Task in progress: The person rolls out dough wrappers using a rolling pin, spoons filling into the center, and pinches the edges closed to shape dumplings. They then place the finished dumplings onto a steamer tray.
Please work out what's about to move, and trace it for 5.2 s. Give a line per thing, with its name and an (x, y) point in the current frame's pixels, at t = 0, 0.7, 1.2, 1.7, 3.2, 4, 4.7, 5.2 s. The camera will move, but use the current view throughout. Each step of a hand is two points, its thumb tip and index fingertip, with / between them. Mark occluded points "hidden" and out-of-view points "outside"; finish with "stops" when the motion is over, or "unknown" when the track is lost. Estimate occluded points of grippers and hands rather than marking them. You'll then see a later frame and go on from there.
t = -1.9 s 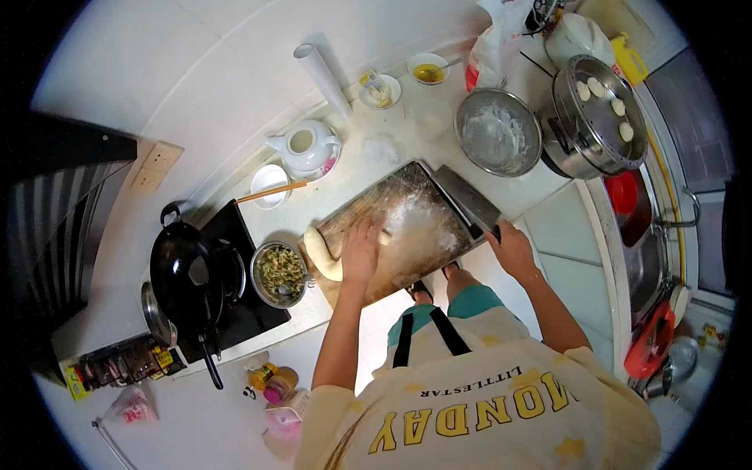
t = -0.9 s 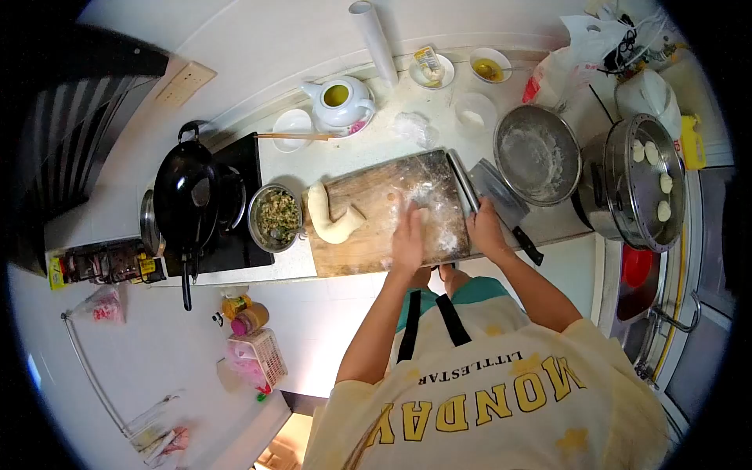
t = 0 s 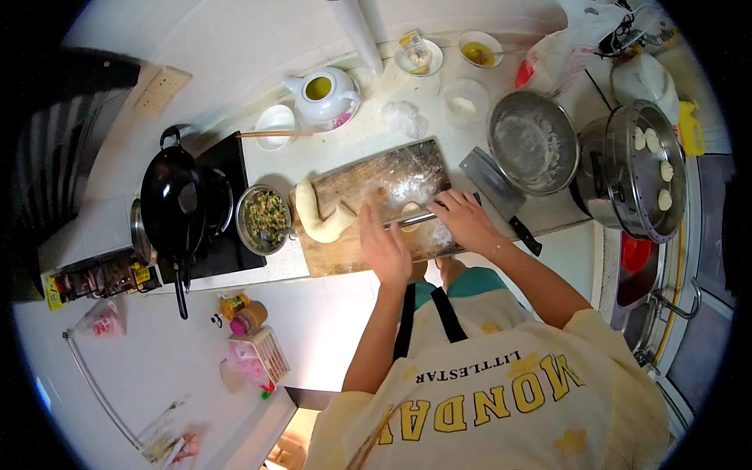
metal rolling pin: (428, 214) (424, 218) (469, 227) (487, 217) (419, 225) (482, 205) (420, 214) (428, 224)
left hand: (392, 225)/(371, 205) (416, 237)/(390, 216) (411, 216)/(407, 205) (411, 224)/(409, 217) (398, 237)/(378, 212) (404, 216)/(401, 207) (392, 202)/(376, 178) (409, 233)/(384, 211)
right hand: (446, 221)/(432, 205) (437, 238)/(431, 206) (480, 231)/(475, 217) (490, 226)/(490, 213) (415, 258)/(421, 219) (488, 225)/(489, 207) (430, 222)/(418, 189) (429, 240)/(428, 208)

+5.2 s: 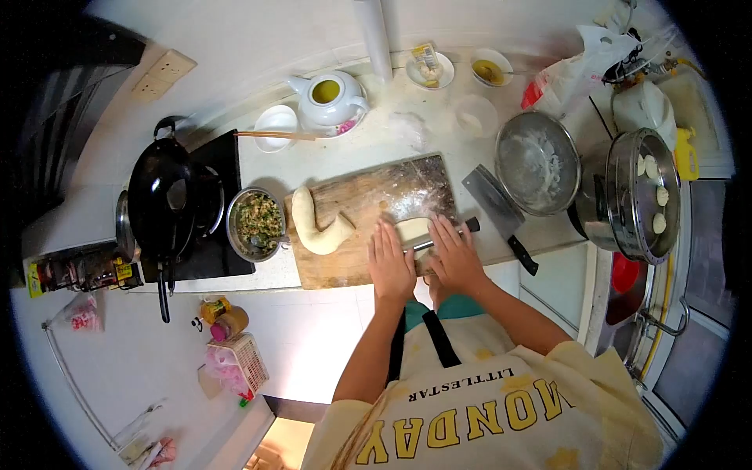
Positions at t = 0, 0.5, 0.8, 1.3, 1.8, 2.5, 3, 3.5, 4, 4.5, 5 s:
metal rolling pin: (429, 240) (454, 261) (483, 229) (449, 205) (412, 240) (449, 253) (462, 210) stops
small dough piece / round wrapper: (412, 231) (419, 240) (421, 242) (404, 214) (394, 225) (403, 229) (403, 249) (358, 255) (356, 259) (354, 277) (307, 308)
left hand: (410, 248)/(386, 224) (408, 236)/(397, 226) (412, 240)/(405, 231) (392, 235)/(389, 232) (375, 245)/(364, 228) (402, 228)/(394, 206) (400, 240)/(393, 232) (350, 250)/(354, 238) (357, 254)/(358, 239) (355, 284)/(349, 266) (306, 304)/(309, 292)
right hand: (431, 256)/(432, 224) (462, 265)/(459, 250) (487, 245)/(492, 227) (457, 233)/(460, 213) (421, 247)/(409, 224) (464, 261)/(462, 243) (475, 180)/(477, 159) (465, 132)/(465, 132) (463, 133)/(462, 129) (417, 220)/(409, 199) (397, 245)/(401, 215)

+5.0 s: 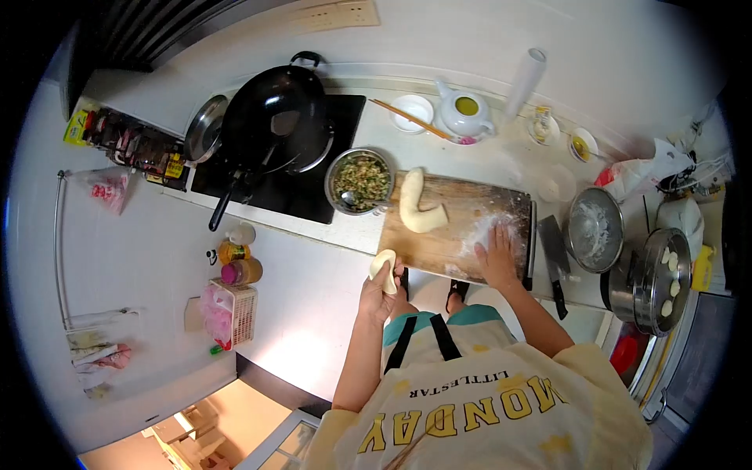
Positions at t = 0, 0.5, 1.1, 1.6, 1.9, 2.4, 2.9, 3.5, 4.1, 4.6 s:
small dough piece / round wrapper: (384, 270) (418, 247) (492, 247) (487, 243) (464, 235) (427, 235) (368, 238) (310, 254) (325, 243) (322, 241)
left hand: (389, 266)/(391, 258) (419, 245)/(421, 242) (479, 262)/(490, 239) (475, 244)/(475, 247) (452, 226)/(467, 228) (425, 228)/(431, 228) (361, 235)/(368, 230) (295, 248)/(312, 240) (324, 252)/(322, 236) (322, 251)/(320, 232)
right hand: (477, 249)/(488, 227) (504, 247)/(512, 230) (486, 264)/(492, 245) (491, 243)/(499, 241) (472, 259)/(476, 249) (442, 229)/(445, 228) (375, 228)/(380, 217) (363, 194)/(372, 196) (368, 213)/(368, 201) (358, 221)/(364, 219)

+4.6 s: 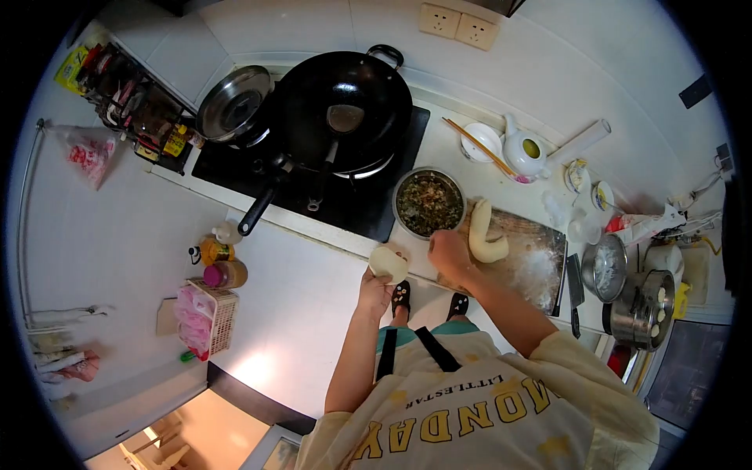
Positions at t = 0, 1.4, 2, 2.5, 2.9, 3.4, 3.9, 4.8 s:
small dough piece / round wrapper: (389, 264) (403, 223) (412, 211) (413, 210) (410, 209) (409, 213) (415, 217) (412, 227)
metal spoon: (432, 230) (446, 213) (459, 213) (453, 227) (445, 231) (456, 225) (435, 222) (432, 221)
left hand: (392, 276)/(385, 253) (399, 232)/(400, 211) (413, 225)/(413, 198) (416, 225)/(414, 197) (415, 227)/(410, 197) (413, 229)/(408, 200) (413, 234)/(415, 204) (403, 247)/(410, 211)
right hand: (429, 246)/(434, 244) (460, 224)/(454, 230) (468, 227)/(468, 223) (454, 245)/(457, 237) (447, 248)/(449, 237) (456, 236)/(456, 229) (459, 249)/(454, 232) (457, 240)/(453, 227)

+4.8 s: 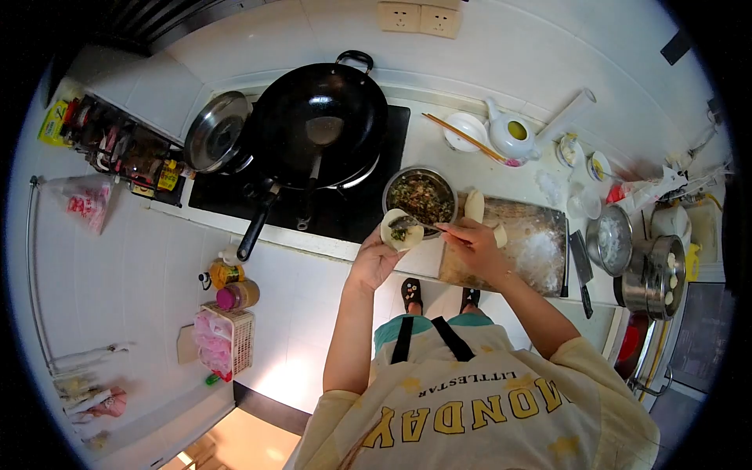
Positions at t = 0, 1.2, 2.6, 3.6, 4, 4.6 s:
small dough piece / round wrapper: (402, 230) (383, 243) (405, 230) (588, 288) (578, 291) (531, 263)
metal spoon: (418, 223) (427, 228) (441, 221) (434, 224) stops
left hand: (395, 252)/(399, 215) (376, 250)/(382, 231) (380, 222)/(399, 214) (588, 270)/(585, 271) (575, 272)/(570, 274) (527, 251)/(523, 249)
right hand: (447, 238)/(442, 226) (435, 223)/(432, 228) (443, 221)/(445, 230) (602, 268)/(587, 268) (591, 277)/(578, 274) (540, 254)/(536, 256)

